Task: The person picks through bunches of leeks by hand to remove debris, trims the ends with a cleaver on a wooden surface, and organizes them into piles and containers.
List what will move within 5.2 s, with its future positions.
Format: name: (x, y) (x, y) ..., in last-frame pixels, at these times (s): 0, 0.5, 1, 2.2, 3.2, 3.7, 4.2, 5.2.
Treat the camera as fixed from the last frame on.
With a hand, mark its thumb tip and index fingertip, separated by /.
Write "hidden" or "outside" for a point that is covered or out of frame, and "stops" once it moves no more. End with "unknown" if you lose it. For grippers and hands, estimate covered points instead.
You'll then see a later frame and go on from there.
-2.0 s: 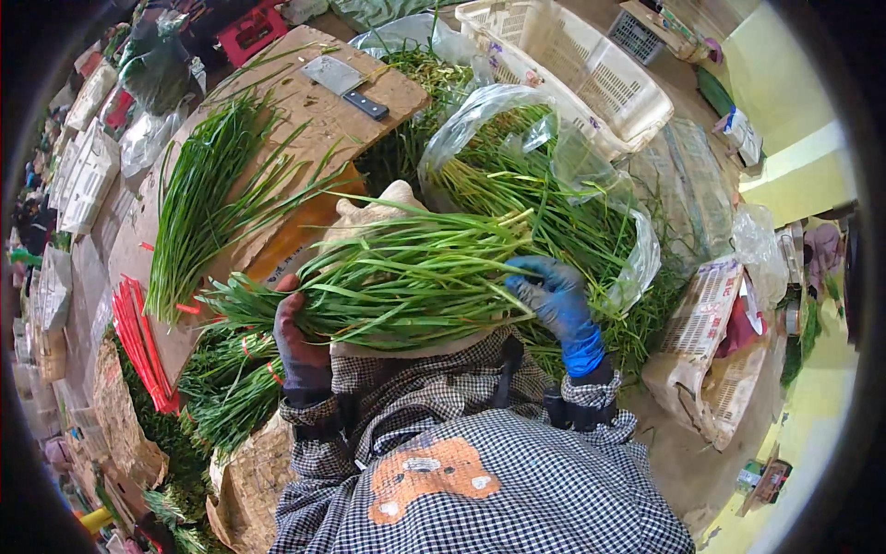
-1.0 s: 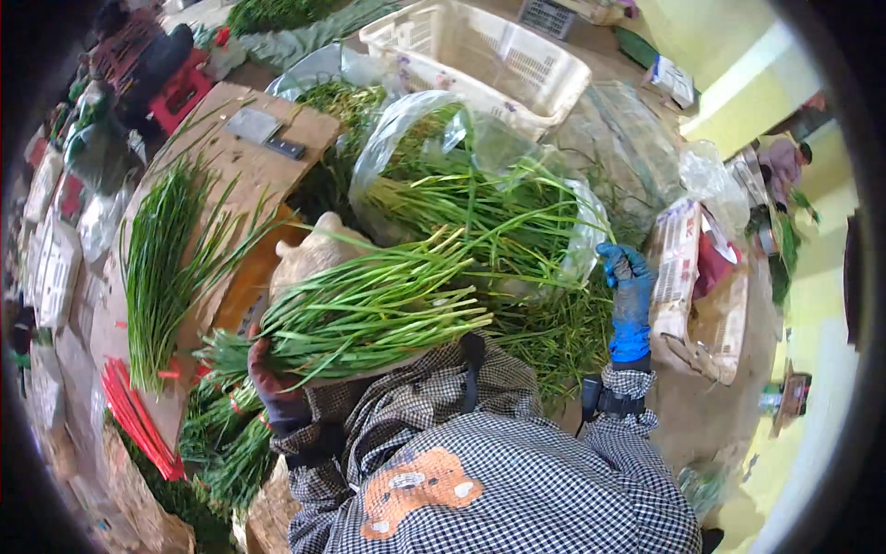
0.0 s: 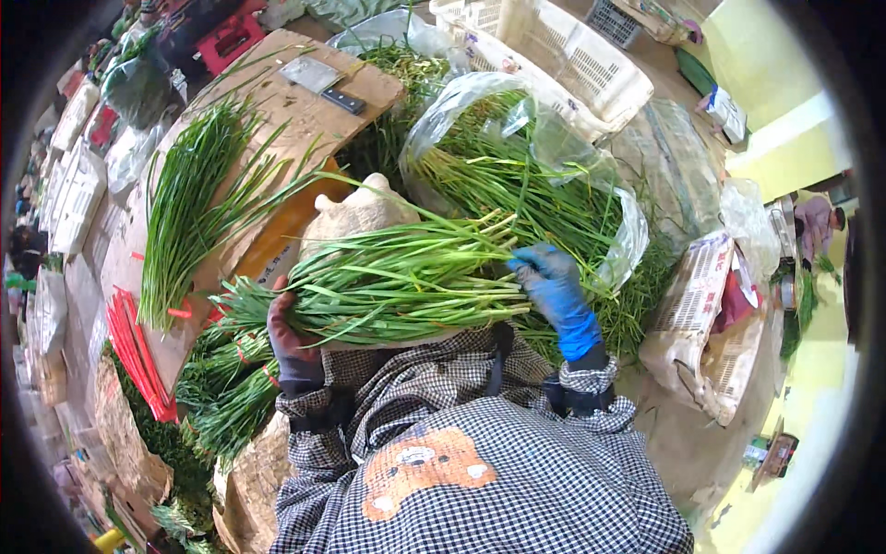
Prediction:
left hand: (284, 300)/(284, 276) (284, 295)/(286, 269) (284, 294)/(287, 268) (301, 300)/(312, 279) (287, 306)/(299, 288) (285, 307)/(300, 291) (278, 305)/(291, 289) (278, 312)/(288, 295)
right hand: (512, 268)/(516, 257) (697, 303)/(697, 300) (579, 269)/(581, 253) (463, 253)/(472, 250) (654, 321)/(664, 313) (514, 242)/(518, 230) (466, 244)/(460, 234) (544, 232)/(544, 233)

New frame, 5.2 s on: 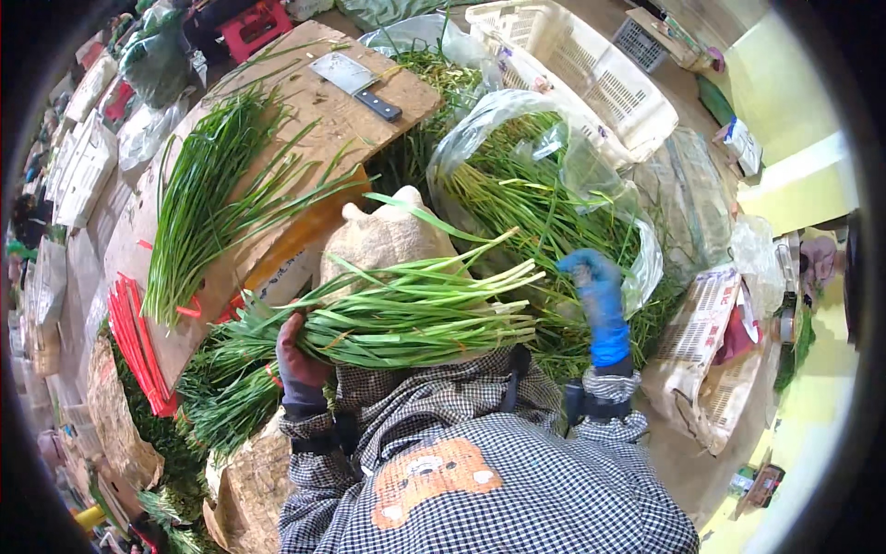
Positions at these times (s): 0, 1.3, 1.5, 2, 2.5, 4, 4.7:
right hand: (568, 262)/(568, 263) (562, 273)/(562, 263) (548, 331)/(542, 332) (390, 414)/(390, 408) (633, 349)/(636, 346) (568, 312)/(568, 298) (595, 294)/(587, 290)

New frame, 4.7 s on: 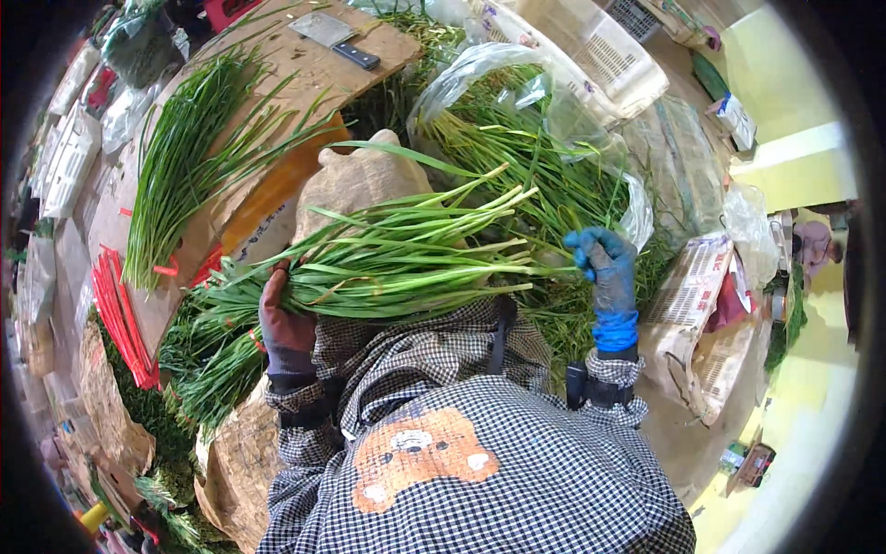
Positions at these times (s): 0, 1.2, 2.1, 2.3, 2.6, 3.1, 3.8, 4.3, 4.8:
bunch of trimmed green leeks: (388, 260) (329, 248) (575, 166) (589, 170) (550, 166) (525, 158) (531, 163) (539, 167) (541, 168)
left hand: (276, 279)/(285, 258) (225, 239)/(251, 217) (476, 137)/(432, 74) (527, 215)/(503, 166) (542, 233)/(538, 237) (503, 225)/(516, 234) (521, 223)/(532, 236) (541, 247)/(533, 251) (530, 221)/(550, 241)
right hand: (584, 239)/(575, 235) (412, 213)/(418, 175) (549, 201)/(549, 191) (575, 198)/(570, 183) (562, 206)/(554, 210) (541, 208)/(531, 212) (531, 272)/(522, 278) (507, 278)/(504, 280) (539, 270)/(515, 287)

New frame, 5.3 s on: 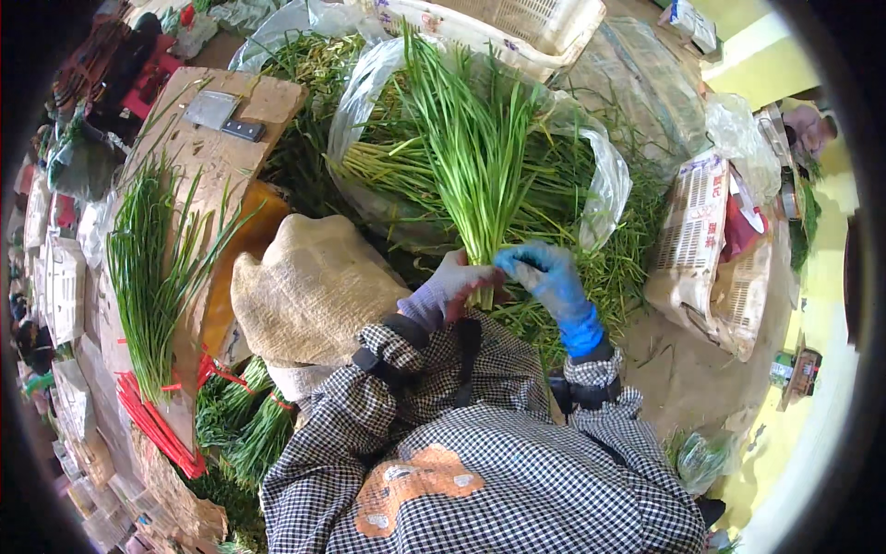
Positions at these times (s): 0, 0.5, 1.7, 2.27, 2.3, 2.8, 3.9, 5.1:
bunch of trimmed green leeks: (476, 166) (470, 171) (478, 162) (476, 161) (477, 160) (478, 160) (475, 160) (450, 143)
left hand: (503, 270)/(503, 258) (477, 249)/(503, 253) (481, 250)/(501, 251) (459, 223)/(498, 234) (457, 223)/(497, 232) (464, 222)/(494, 225) (462, 221)/(496, 239) (287, 229)/(288, 184)
right hand: (507, 267)/(503, 260) (485, 267)/(484, 258) (655, 274)/(657, 278) (504, 281)/(500, 281) (507, 280)/(503, 285) (489, 259)/(500, 262) (716, 238)/(713, 231) (442, 303)/(447, 300)

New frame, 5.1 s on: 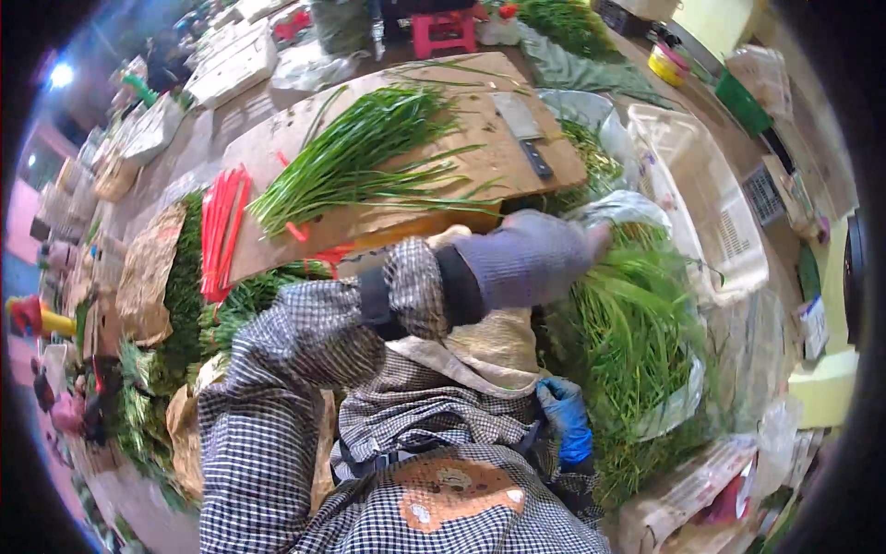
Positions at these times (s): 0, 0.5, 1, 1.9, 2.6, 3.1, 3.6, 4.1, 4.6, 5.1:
bunch of trimmed green leeks: (630, 298) (360, 153) (352, 167) (357, 154) stops
bunch of leeks with pale untrimmed ends: hidden hidden hidden hidden hidden hidden hidden hidden (607, 309) (630, 292)
left hand: (559, 259)/(581, 238) (261, 202)/(266, 171) (267, 229)/(251, 192) (223, 225)/(233, 219) (339, 228)/(318, 183) (611, 294)/(630, 249) (565, 322)/(561, 316) (546, 306)/(545, 304) (552, 300)/(550, 298) (595, 283)/(584, 242)
right hand: (539, 387)/(541, 389) (557, 357)/(558, 364) (488, 259)/(487, 262) (462, 268)/(462, 269) (530, 291)/(536, 303) (616, 393)/(620, 387) (603, 303)/(615, 281) (586, 260)/(592, 253) (570, 288)/(586, 269) (616, 297)/(639, 268)

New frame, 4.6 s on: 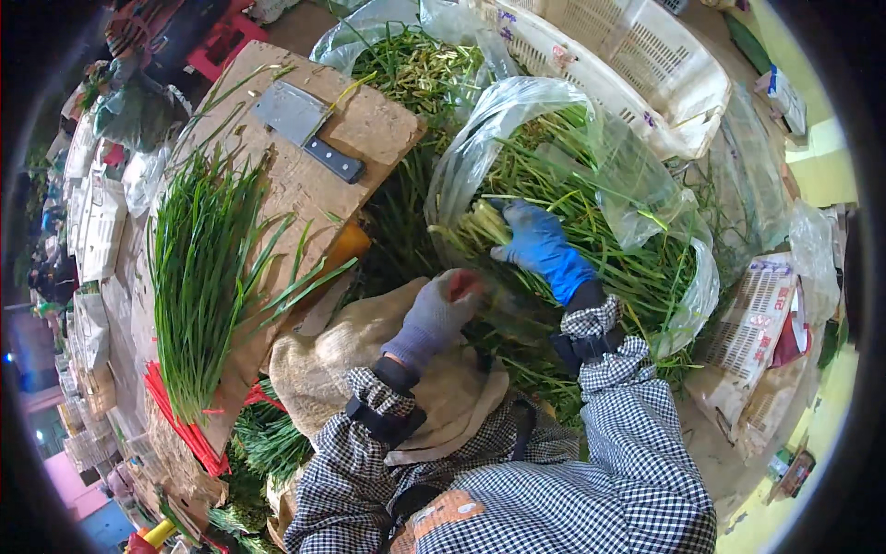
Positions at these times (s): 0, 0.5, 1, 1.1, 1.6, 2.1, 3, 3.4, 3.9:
bunch of leeks with pale untrimmed ends: (554, 247) (570, 232) (552, 239) (562, 249) (599, 258) (689, 271) hidden (241, 279) (253, 300)
left hand: (478, 290)/(477, 282) (511, 263)/(468, 212) (578, 258)/(536, 214) (601, 295)/(548, 219) (540, 234)/(536, 206) (535, 260)/(523, 233) unknown
right hand: (494, 252)/(501, 211) (554, 251)/(566, 189) (539, 259)/(550, 192) (545, 264)/(549, 204) (567, 269)/(583, 210) (770, 250)/(789, 208) unknown

